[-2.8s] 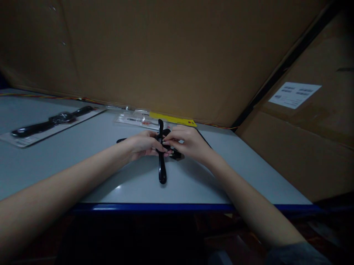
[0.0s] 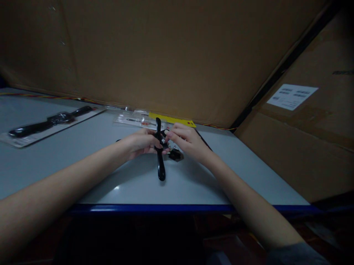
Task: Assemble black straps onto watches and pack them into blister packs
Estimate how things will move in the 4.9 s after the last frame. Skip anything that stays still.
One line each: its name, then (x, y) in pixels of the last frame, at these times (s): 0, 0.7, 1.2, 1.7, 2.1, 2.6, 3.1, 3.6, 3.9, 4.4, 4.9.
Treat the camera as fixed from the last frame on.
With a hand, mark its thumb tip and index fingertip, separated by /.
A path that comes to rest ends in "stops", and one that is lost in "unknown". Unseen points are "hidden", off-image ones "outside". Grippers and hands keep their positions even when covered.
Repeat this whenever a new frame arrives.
left hand: (164, 148)/(168, 139) (163, 148)/(169, 138) (164, 149)/(170, 140) (164, 149)/(168, 139) (164, 149)/(167, 139) (165, 148)/(169, 139) (164, 148)/(168, 139) (165, 148)/(169, 138) (165, 149)/(171, 133) (167, 149)/(175, 132) (167, 148)/(174, 131)
right hand: (167, 134)/(167, 144) (165, 136)/(168, 141) (166, 135)/(167, 144) (166, 135)/(167, 146) (166, 136)/(168, 144) (166, 136)/(168, 145) (166, 135)/(167, 145) (165, 138)/(165, 142) (168, 134)/(172, 137) (170, 134)/(176, 141) (171, 136)/(175, 142)

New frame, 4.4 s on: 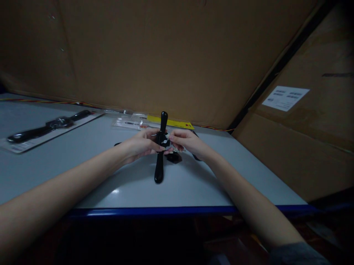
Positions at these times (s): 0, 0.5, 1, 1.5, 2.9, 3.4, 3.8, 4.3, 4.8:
black two-handled spokeshave with blade cap: (161, 142) (162, 142) (162, 140) (160, 144) (154, 123) (171, 117) (176, 113) (179, 111) (176, 110)
clear plastic blister shell: (135, 119) (135, 119) (135, 119) (135, 119) (135, 119) (135, 119) (135, 119) (145, 111) (114, 84)
left hand: (165, 152)/(173, 134) (165, 151)/(172, 134) (165, 151)/(173, 133) (164, 152)/(170, 139) (150, 117)/(152, 115) (145, 123)/(146, 115) unknown
right hand: (168, 137)/(174, 144) (169, 139)/(173, 144) (170, 138)/(173, 143) (165, 144)/(168, 142) (168, 130)/(167, 141) (182, 122)/(184, 130) (186, 119)/(187, 127) (190, 117)/(189, 125) (184, 120)/(197, 129)

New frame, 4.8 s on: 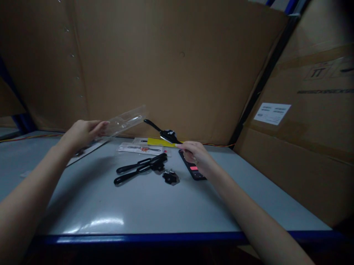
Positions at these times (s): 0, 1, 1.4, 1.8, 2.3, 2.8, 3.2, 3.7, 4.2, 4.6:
black two-handled spokeshave with blade cap: (169, 136) (156, 151) (154, 154) (157, 158) (158, 162) (171, 149) (172, 150) (163, 161) (160, 155) (141, 147)
clear plastic blister shell: (117, 124) (145, 160) (149, 159) (150, 162) (146, 165) (147, 141) (158, 148) (158, 163) (154, 157) (137, 151)
left hand: (108, 125)/(105, 128) (147, 163)/(142, 167) (145, 166)/(139, 169) (149, 167)/(147, 171) (150, 172)/(146, 175) (143, 144)/(146, 150) (158, 160)/(163, 155) (159, 171)/(164, 155) (162, 163)/(161, 151) (145, 147)/(145, 143)
right hand: (176, 145)/(189, 152) (181, 135)/(175, 154) (177, 140)/(181, 152) (180, 143)/(190, 151) (164, 167)/(165, 157) (172, 154)/(175, 151) (168, 149)/(168, 149) (159, 161)/(167, 151) (167, 149)/(172, 145) (178, 147)/(180, 148)

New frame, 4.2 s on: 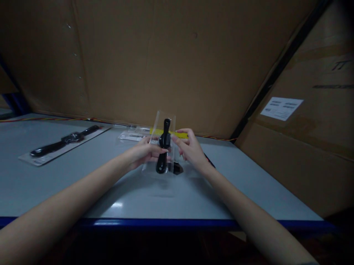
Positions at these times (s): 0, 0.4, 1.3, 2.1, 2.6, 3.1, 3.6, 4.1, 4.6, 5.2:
black two-handled spokeshave with blade cap: (165, 144) (144, 135) (132, 132) (126, 128) (120, 125) (114, 124) (113, 124) (117, 126) stops
clear plastic blister shell: (163, 144) (144, 137) (130, 133) (124, 129) (118, 126) (109, 124) (107, 123) (112, 126) (113, 126) (114, 125)
yellow and white backing card: (173, 134) (173, 134) (161, 129) (191, 117) (177, 128) (174, 133) (173, 132) (175, 131) (178, 130) (182, 131)
left hand: (167, 152)/(166, 140) (149, 135)/(149, 131) (136, 130)/(132, 126) (132, 128)/(125, 124) (126, 124)/(120, 119) (121, 123)/(109, 120) (127, 126)/(116, 119) (125, 127)/(120, 122) (126, 128)/(122, 123) (127, 127)/(124, 122)
right hand: (173, 138)/(177, 134) (182, 137)/(183, 138) (177, 132)/(176, 132) (198, 113)/(198, 113) (187, 129)/(187, 127) (183, 141)/(175, 138) (180, 142)/(173, 140) (184, 140)/(176, 136) stops

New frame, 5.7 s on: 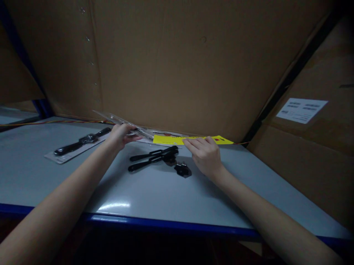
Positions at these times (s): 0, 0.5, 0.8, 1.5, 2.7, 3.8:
black two-handled spokeshave with blade cap: (130, 127) (131, 128) (132, 126) (118, 112) hidden hidden
clear plastic blister shell: (125, 126) (126, 126) (126, 125) (113, 112) hidden hidden
yellow and white backing card: (192, 140) (192, 145) (184, 142) (158, 136) (156, 140) (173, 133)
left hand: (136, 129)/(135, 124) (139, 131)/(136, 125) (148, 130)/(138, 123) (135, 119)/(136, 118) (150, 123)/(152, 124) (148, 127)/(146, 123)
right hand: (190, 145)/(183, 142) (182, 150)/(180, 149) (175, 150)/(171, 144) (181, 146)/(174, 146) (169, 162)/(167, 156) (200, 133)/(199, 135)

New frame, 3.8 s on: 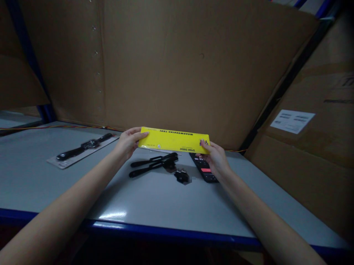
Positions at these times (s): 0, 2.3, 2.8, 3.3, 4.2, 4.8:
yellow and white backing card: (174, 141) (100, 129) (102, 144) (103, 157) (107, 159) (107, 159)
bare black spokeshave body: (155, 160) (155, 160) (155, 160) (155, 160) (156, 155) (158, 137)
left hand: (151, 134)/(149, 130) (80, 133)/(79, 117) unknown
right hand: (200, 141)/(199, 143) (193, 140)/(192, 137) (193, 140)/(192, 137) (191, 142)/(189, 142) (186, 148)/(186, 151) (185, 151)/(185, 150)

